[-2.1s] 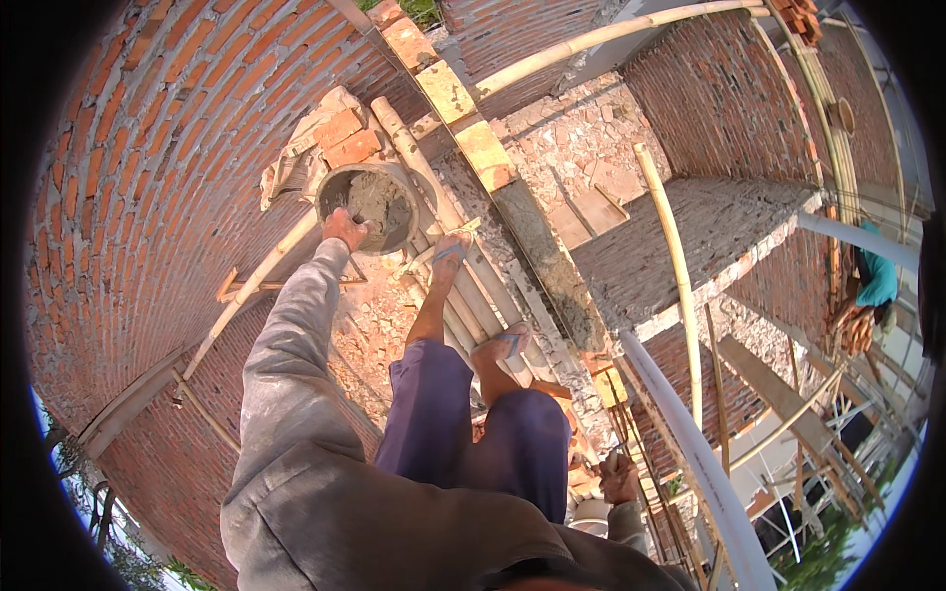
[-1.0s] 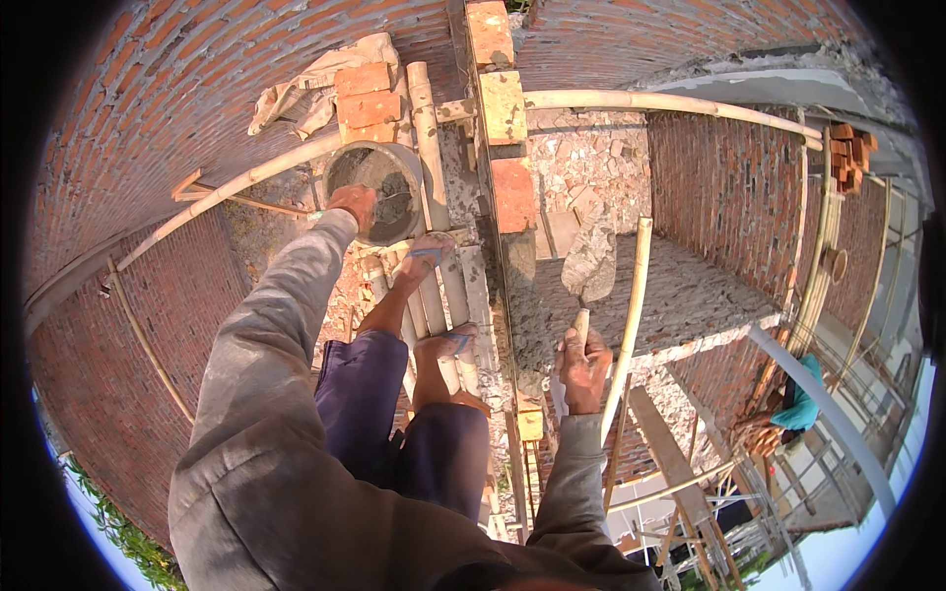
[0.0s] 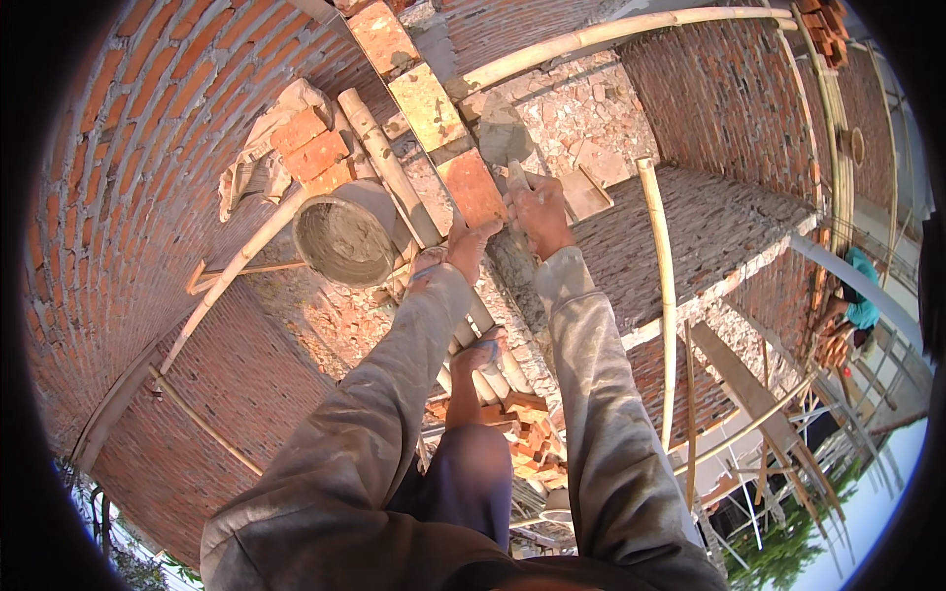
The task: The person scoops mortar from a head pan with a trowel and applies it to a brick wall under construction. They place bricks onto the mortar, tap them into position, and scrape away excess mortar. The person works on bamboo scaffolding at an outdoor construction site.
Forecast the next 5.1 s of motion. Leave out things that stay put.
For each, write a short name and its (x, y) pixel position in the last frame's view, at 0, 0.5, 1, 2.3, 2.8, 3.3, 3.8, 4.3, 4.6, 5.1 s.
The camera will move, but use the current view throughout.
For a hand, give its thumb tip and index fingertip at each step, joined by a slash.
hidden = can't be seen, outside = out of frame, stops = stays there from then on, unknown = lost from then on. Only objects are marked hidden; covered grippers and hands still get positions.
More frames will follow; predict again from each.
wooden-handled masonry trowel: (504, 137) (572, 184) (515, 151) (518, 441) (441, 353) (365, 239) (367, 242) (379, 284) (511, 329) (552, 316)
left hand: (502, 222)/(481, 199) (449, 254)/(442, 241) (358, 333)/(345, 320) (424, 306)/(423, 285) (309, 340)/(305, 330) (310, 245)/(284, 238) (314, 233)/(307, 219) (302, 249)/(293, 244) (407, 290)/(409, 275) (485, 277)/(493, 260)
right hand: (508, 174)/(504, 188) (566, 240)/(554, 251) (541, 184)/(540, 174) (486, 484)/(483, 482) (463, 426)/(470, 416) (398, 317)/(402, 285) (394, 283)/(392, 274) (421, 334)/(415, 316) (538, 402)/(537, 382) (554, 367)/(564, 350)

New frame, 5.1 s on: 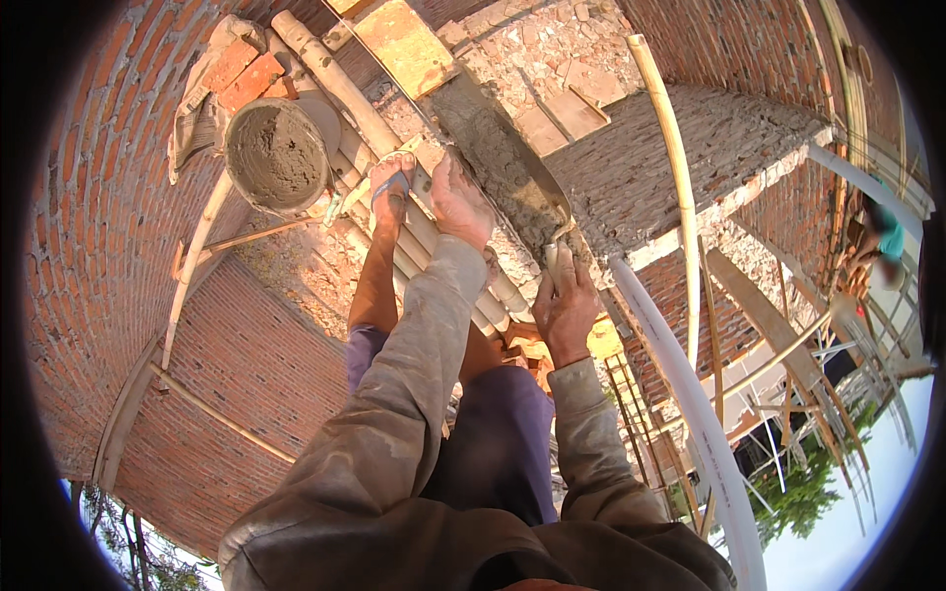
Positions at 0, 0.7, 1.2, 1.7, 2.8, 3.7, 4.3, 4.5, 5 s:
wooden-handled masonry trowel: (538, 199) (544, 160) (534, 160) (593, 276) (448, 158) (566, 336) (536, 404) (504, 417) (481, 429)
left hand: (441, 158)/(455, 144) (448, 157)/(469, 155) (456, 151)/(470, 159) (446, 147)/(464, 151) (337, 260)/(354, 251) (401, 295)/(405, 293) (329, 229)/(323, 209) (309, 220)/(296, 204) (253, 205)/(238, 213)
right hand: (551, 272)/(561, 246) (609, 205)/(583, 216) (579, 187)/(575, 204) (624, 314)/(626, 306) (431, 221)/(437, 234) (553, 377)/(552, 388) (520, 443)/(519, 450) (490, 451)/(485, 464) (466, 457)/(457, 473)

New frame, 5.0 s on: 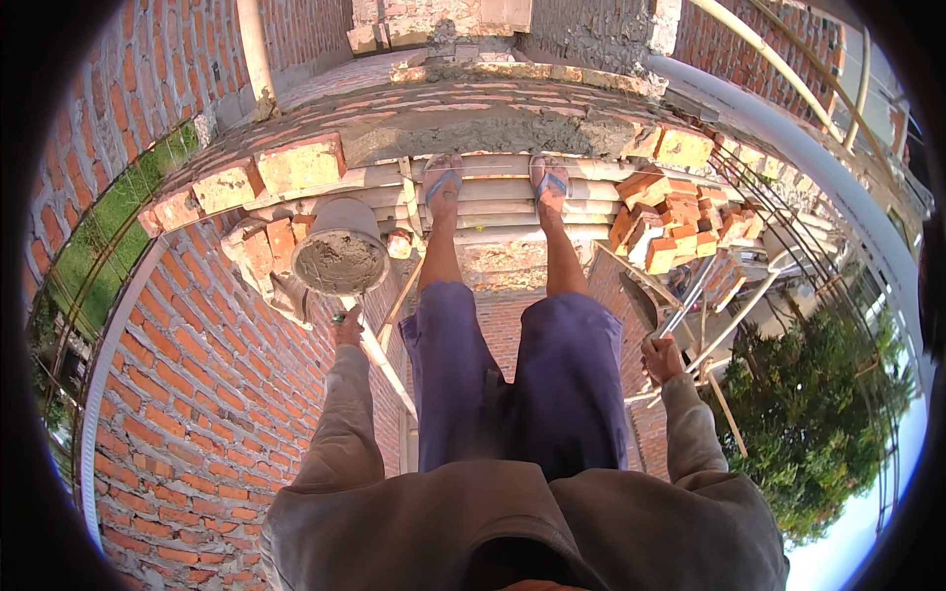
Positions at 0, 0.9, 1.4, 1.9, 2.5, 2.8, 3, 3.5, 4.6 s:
grey mortar bucket: (341, 253) (378, 243) (491, 220) (598, 248) (587, 236) (579, 233) (578, 229) (593, 240) (583, 271)
wooden-handled masonry trowel: (643, 307) (565, 313) (575, 310) (572, 333) (579, 305) (596, 266) (582, 244) (608, 256) (562, 240)
left hand: (357, 301)/(355, 313) (384, 336)/(365, 335) (502, 319)/(474, 336) (606, 321)/(588, 295) (573, 210)/(571, 187) (575, 201)/(582, 178) (573, 195)/(585, 178) (595, 203)/(615, 189) (604, 244)/(609, 235)
right hand: (644, 341)/(644, 359) (561, 351)/(558, 360) (567, 346)/(562, 358) (560, 364)/(550, 375) (550, 344)/(558, 339) (561, 285)/(567, 290) (549, 253)/(555, 257) (577, 293)/(580, 290) (538, 277)/(542, 275)

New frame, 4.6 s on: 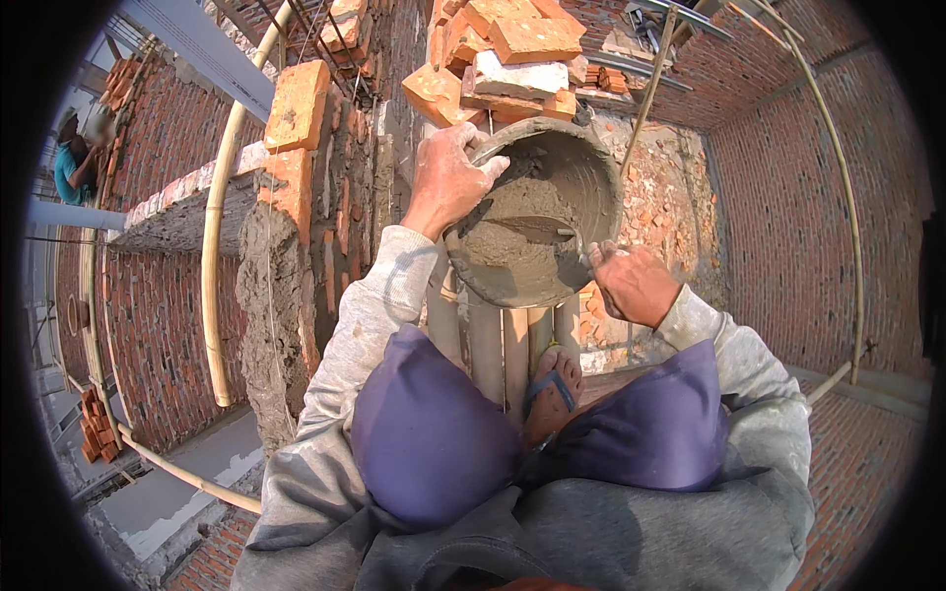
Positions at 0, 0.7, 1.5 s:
grey mortar bucket: (532, 214) (557, 210) (468, 216)
wooden-handled masonry trowel: (538, 232) (540, 251) (429, 123)
left hand: (502, 163)/(483, 157) (525, 142)/(508, 144) (182, 88)/(206, 84)
right hand: (614, 271)/(610, 261) (580, 285)/(595, 298) (530, 177)/(561, 200)

